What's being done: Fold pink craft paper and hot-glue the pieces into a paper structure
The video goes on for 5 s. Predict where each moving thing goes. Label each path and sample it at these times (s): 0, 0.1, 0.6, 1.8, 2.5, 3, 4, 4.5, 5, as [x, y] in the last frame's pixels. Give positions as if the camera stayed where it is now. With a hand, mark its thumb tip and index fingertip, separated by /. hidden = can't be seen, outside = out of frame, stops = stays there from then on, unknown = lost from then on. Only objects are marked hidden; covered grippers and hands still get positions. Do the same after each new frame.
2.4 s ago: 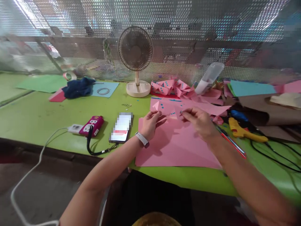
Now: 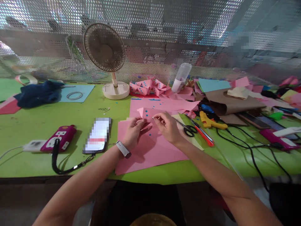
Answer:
folded pink paper with blue dots: [150, 116] [149, 115] [154, 117] [149, 122] [154, 117] [153, 117] [155, 120] stops
left hand: [147, 119]/[143, 120] [147, 119]/[143, 119] [147, 117]/[146, 120] [146, 117]/[146, 119] [149, 120]/[148, 122] [150, 119]/[148, 123] [152, 121]/[150, 124] [152, 121]/[149, 126] [147, 117]/[146, 125]
right hand: [154, 119]/[152, 119] [157, 116]/[154, 113] [158, 115]/[157, 116] [154, 119]/[151, 120] [159, 115]/[158, 116] [158, 115]/[156, 116] [153, 120]/[160, 123] [153, 119]/[153, 121] [155, 118]/[153, 120]

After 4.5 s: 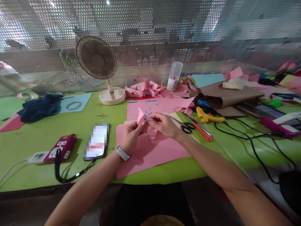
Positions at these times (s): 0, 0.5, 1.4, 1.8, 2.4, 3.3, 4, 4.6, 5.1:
folded pink paper with blue dots: [148, 122] [148, 121] [150, 121] [149, 121] [151, 121] [149, 117] [150, 118] [145, 117] [143, 117]
yellow hot glue gun: [206, 117] [206, 117] [206, 117] [206, 117] [206, 117] [204, 114] [186, 113] [160, 111] [160, 115]
left hand: [146, 122]/[144, 128] [141, 120]/[142, 127] [147, 125]/[146, 126] [147, 124]/[144, 128] [147, 124]/[144, 128] [144, 122]/[142, 125] [142, 120]/[141, 124] [142, 120]/[140, 124] [138, 118]/[137, 121]
right hand: [147, 121]/[148, 123] [149, 119]/[149, 121] [152, 118]/[149, 119] [151, 119]/[149, 120] [152, 118]/[150, 120] [214, 118]/[206, 112] unknown

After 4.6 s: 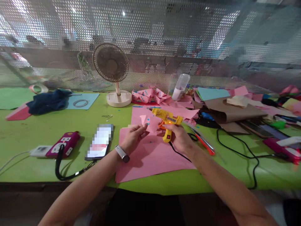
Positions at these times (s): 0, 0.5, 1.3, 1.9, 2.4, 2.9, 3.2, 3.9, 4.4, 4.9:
folded pink paper with blue dots: [151, 122] [148, 122] [145, 121] [146, 121] [146, 118] [146, 117] [146, 117] [146, 117] [146, 118] [152, 122]
yellow hot glue gun: [167, 119] [167, 123] [167, 124] [167, 125] [167, 125] [167, 125] [167, 125] [167, 125] [166, 125] [204, 114]
left hand: [148, 126]/[145, 129] [144, 123]/[142, 126] stops
right hand: [163, 125]/[161, 122] [164, 129]/[160, 123] [165, 130]/[162, 126] [164, 131]/[161, 124] [164, 131]/[160, 125] [163, 131]/[160, 127] [163, 131]/[160, 128] [163, 131]/[161, 131] [163, 131]/[160, 131] [189, 120]/[184, 117]

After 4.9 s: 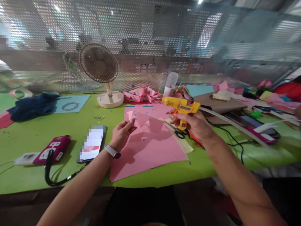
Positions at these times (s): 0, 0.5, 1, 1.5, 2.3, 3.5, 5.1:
yellow hot glue gun: [181, 107] [199, 122] [195, 124] stops
left hand: [134, 121]/[133, 123] [135, 120]/[132, 121] [136, 122]/[135, 124] [140, 123]/[139, 128] [142, 125]/[142, 128] [138, 123]/[140, 129] [134, 121]/[133, 121]
right hand: [175, 115]/[171, 113] [202, 127]/[196, 121] [191, 123]/[186, 118] [143, 121]/[145, 121] [142, 125]/[150, 126] [144, 126]/[142, 125] [205, 132]/[196, 124]

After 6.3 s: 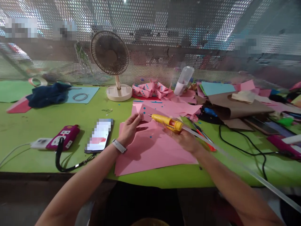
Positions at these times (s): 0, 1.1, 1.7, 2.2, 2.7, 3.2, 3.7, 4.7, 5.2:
right hand: [164, 130]/[164, 123] [162, 131]/[160, 127] [162, 131]/[160, 127] [162, 132]/[160, 127] [162, 132]/[160, 127] [162, 133]/[161, 131] [161, 133]/[163, 131] [163, 132]/[166, 133] [161, 134]/[163, 131]

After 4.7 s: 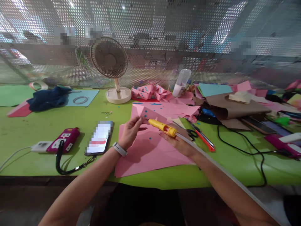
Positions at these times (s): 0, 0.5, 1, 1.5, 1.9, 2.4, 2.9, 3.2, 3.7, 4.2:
folded pink paper with blue dots: [150, 115] [150, 115] [151, 114] [150, 114] [150, 115] [149, 115] [149, 115] [146, 113] [145, 113] [142, 113]
yellow hot glue gun: [163, 127] [161, 128] [162, 128] [163, 127] [162, 129] [186, 124] [215, 127] [217, 124] [211, 130] [211, 130]
left hand: [144, 118]/[146, 120] [144, 119]/[146, 120] [144, 119]/[146, 119] [144, 119]/[147, 120] [144, 118]/[146, 120] [142, 117]/[142, 119] [141, 116]/[139, 117] [138, 114]/[136, 115] [136, 113]/[135, 115] [135, 113]/[134, 115]
right hand: [161, 133]/[165, 134] [160, 135]/[162, 133] [161, 134]/[162, 132] [161, 134]/[163, 133] [162, 135]/[163, 133] [177, 130]/[177, 123] [214, 130]/[210, 125] [215, 128]/[213, 123] [213, 127]/[211, 123] [150, 152]/[145, 136]

